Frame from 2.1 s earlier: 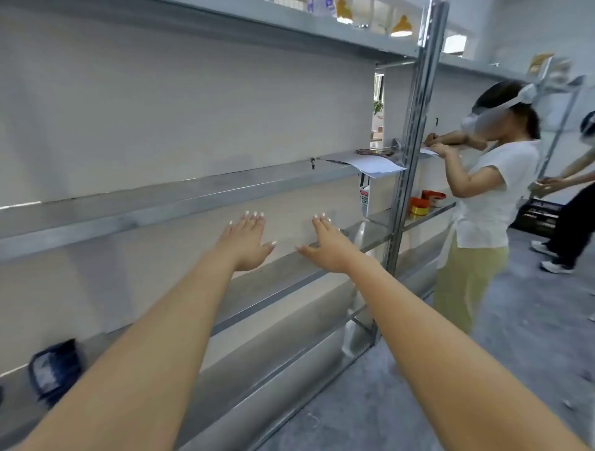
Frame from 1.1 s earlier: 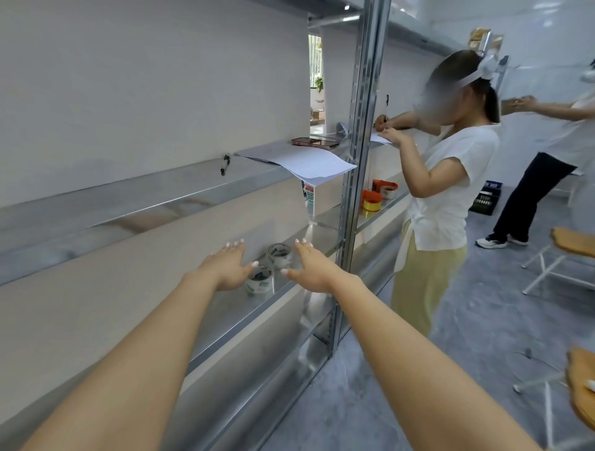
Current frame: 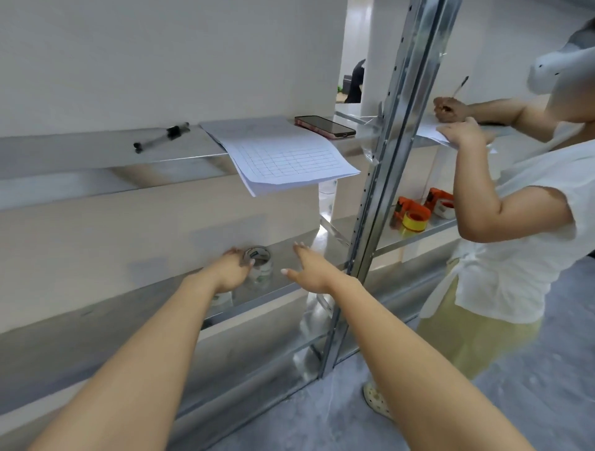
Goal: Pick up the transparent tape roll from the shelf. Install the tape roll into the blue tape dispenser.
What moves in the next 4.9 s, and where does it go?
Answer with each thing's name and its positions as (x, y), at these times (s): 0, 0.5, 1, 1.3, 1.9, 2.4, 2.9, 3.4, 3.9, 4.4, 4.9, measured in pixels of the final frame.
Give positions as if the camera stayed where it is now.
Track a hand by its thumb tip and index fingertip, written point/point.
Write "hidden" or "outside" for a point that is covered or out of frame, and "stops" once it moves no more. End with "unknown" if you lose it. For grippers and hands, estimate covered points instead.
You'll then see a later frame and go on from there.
transparent tape roll: (258, 261) (258, 261) (256, 261) (255, 263) (249, 245) (183, 242) outside outside outside outside outside
left hand: (253, 256)/(248, 249) (244, 252)/(240, 255) (247, 261)/(234, 259) (248, 254)/(237, 258) (236, 242)/(241, 240) (161, 241)/(160, 241) outside unknown
right hand: (282, 269)/(296, 242) (277, 267)/(280, 246) (268, 266)/(270, 244) (261, 272)/(274, 243) (255, 257)/(257, 233) (192, 260)/(189, 234) outside outside outside outside outside

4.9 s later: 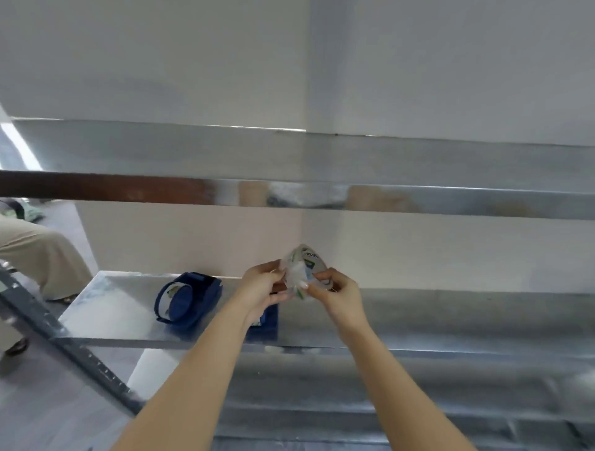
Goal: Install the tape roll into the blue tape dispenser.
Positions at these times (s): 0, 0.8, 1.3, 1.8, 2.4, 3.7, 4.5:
transparent tape roll: (304, 272) (324, 293) (320, 302) (312, 298) stops
blue tape dispenser: (264, 321) (264, 321) (264, 321) (264, 321) (262, 306) (263, 299) (275, 301)
empty tape core: (258, 319) (258, 319) (258, 319) (258, 319) (258, 307) (321, 275) (373, 317)
left hand: (285, 272)/(290, 266) (303, 297)/(320, 294) (306, 308)/(310, 298) (282, 283)/(291, 267) (245, 294)/(255, 298) (252, 280)/(257, 283) (266, 285)/(269, 285)
right hand: (301, 283)/(311, 282) (316, 312)/(326, 298) (315, 320)/(326, 297) (302, 293)/(302, 274) (257, 293)/(267, 291) (324, 267)/(336, 256) (358, 325)/(384, 303)

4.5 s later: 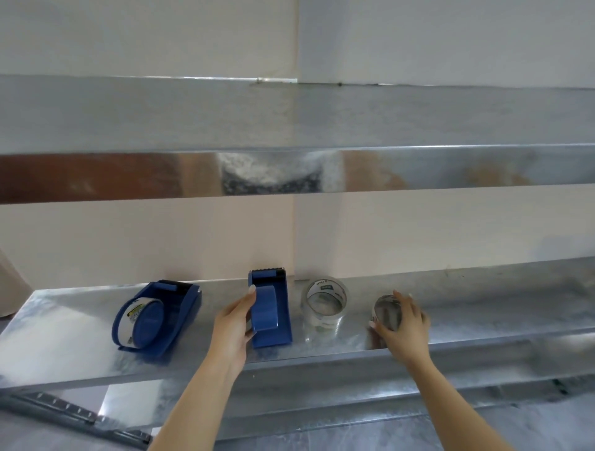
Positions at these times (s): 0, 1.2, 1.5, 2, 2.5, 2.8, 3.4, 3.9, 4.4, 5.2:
transparent tape roll: (324, 303) (297, 294) (279, 304) (260, 309) (261, 311) (269, 315) stops
blue tape dispenser: (270, 308) (263, 308) (263, 304) (267, 303) (269, 298) (275, 301) (276, 296) stops
left hand: (259, 291)/(262, 291) (254, 290)/(258, 291) (246, 292)/(257, 290) (246, 292)/(266, 291) (252, 301)/(266, 293) (256, 297)/(273, 302) (272, 294)/(271, 299) (281, 296)/(280, 300) (282, 303)/(280, 295) (279, 303)/(279, 293)
right hand: (369, 322)/(394, 293) (291, 308)/(301, 261) (275, 313)/(286, 271) (257, 318)/(267, 275) (255, 305)/(254, 282) (283, 271)/(286, 276) (296, 243)/(293, 266) (319, 237)/(308, 257) (313, 225)/(306, 244) (338, 248)/(329, 260)

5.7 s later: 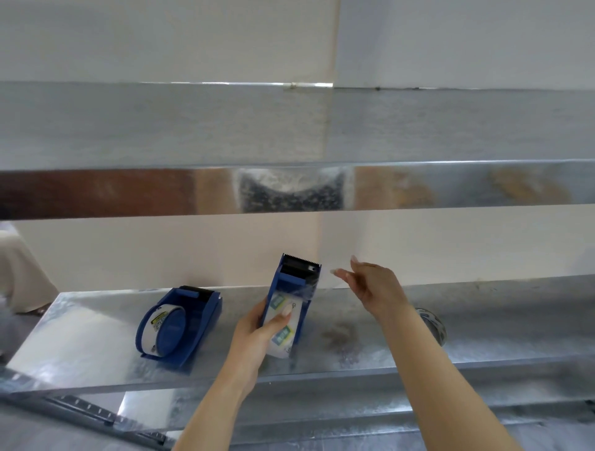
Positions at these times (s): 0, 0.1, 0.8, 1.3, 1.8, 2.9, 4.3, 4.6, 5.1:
transparent tape roll: (282, 324) (283, 324) (285, 328) (290, 332) (292, 333) (297, 343) (287, 320) stops
blue tape dispenser: (291, 303) (292, 304) (293, 305) (296, 309) (298, 310) (310, 319) (290, 318) stops
left hand: (292, 313)/(293, 303) (293, 315)/(294, 304) (296, 317)/(295, 305) (299, 319)/(301, 310) (302, 319)/(302, 313) (303, 332)/(312, 330) (282, 285)/(287, 300) (290, 286)/(290, 306) (285, 280)/(296, 305)
right hand: (350, 259)/(347, 263) (350, 259)/(348, 262) (350, 249)/(343, 258) (336, 241)/(332, 250) (328, 231)/(323, 239) (339, 258)/(344, 255) (303, 310)/(310, 324) (308, 310)/(317, 322) (317, 282)/(296, 290)

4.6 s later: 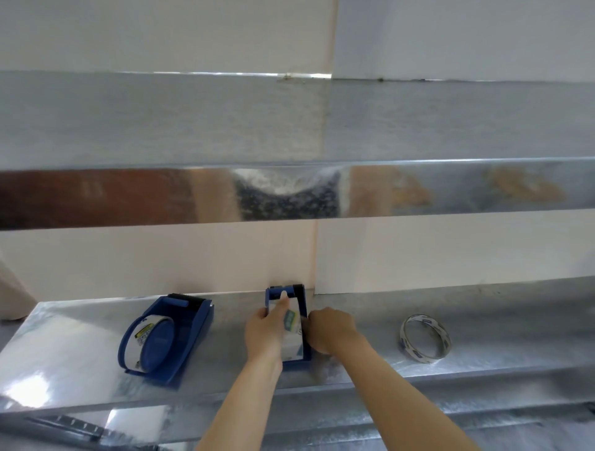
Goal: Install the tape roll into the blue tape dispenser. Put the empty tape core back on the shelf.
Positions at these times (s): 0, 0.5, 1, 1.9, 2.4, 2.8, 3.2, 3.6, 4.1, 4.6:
empty tape core: (425, 338) (425, 338) (425, 338) (431, 328) (514, 310) outside outside outside outside outside
left hand: (286, 294)/(286, 315) (280, 289)/(293, 313) (333, 289)/(326, 266) (416, 311)/(431, 328) (488, 294)/(513, 305) outside outside outside outside outside
right hand: (305, 319)/(315, 331) (314, 289)/(293, 298) (384, 308)/(374, 305) (456, 329)/(449, 317) (531, 326)/(526, 306) outside outside outside outside outside

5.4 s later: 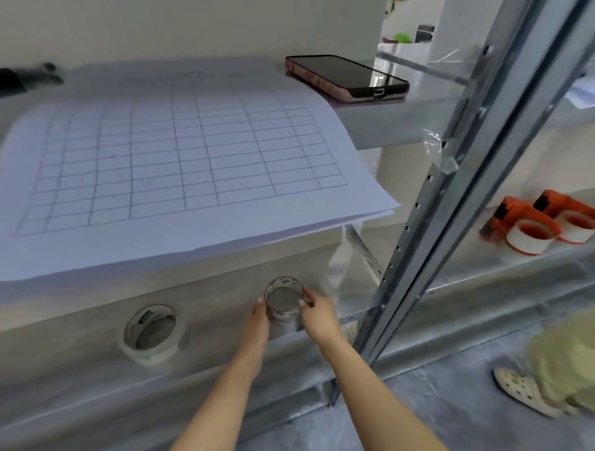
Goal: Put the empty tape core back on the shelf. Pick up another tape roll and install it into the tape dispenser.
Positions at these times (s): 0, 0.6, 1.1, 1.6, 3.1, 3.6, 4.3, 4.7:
transparent tape roll: (152, 334) (152, 334) (152, 334) (155, 335) outside outside hidden hidden
left hand: (260, 296)/(280, 297) (230, 296)/(231, 283) (90, 335)/(109, 334) (105, 334)/(144, 328) unknown
right hand: (301, 303)/(295, 291) (298, 306)/(308, 284) (199, 313)/(195, 295) (169, 330)/(170, 316) outside outside unknown

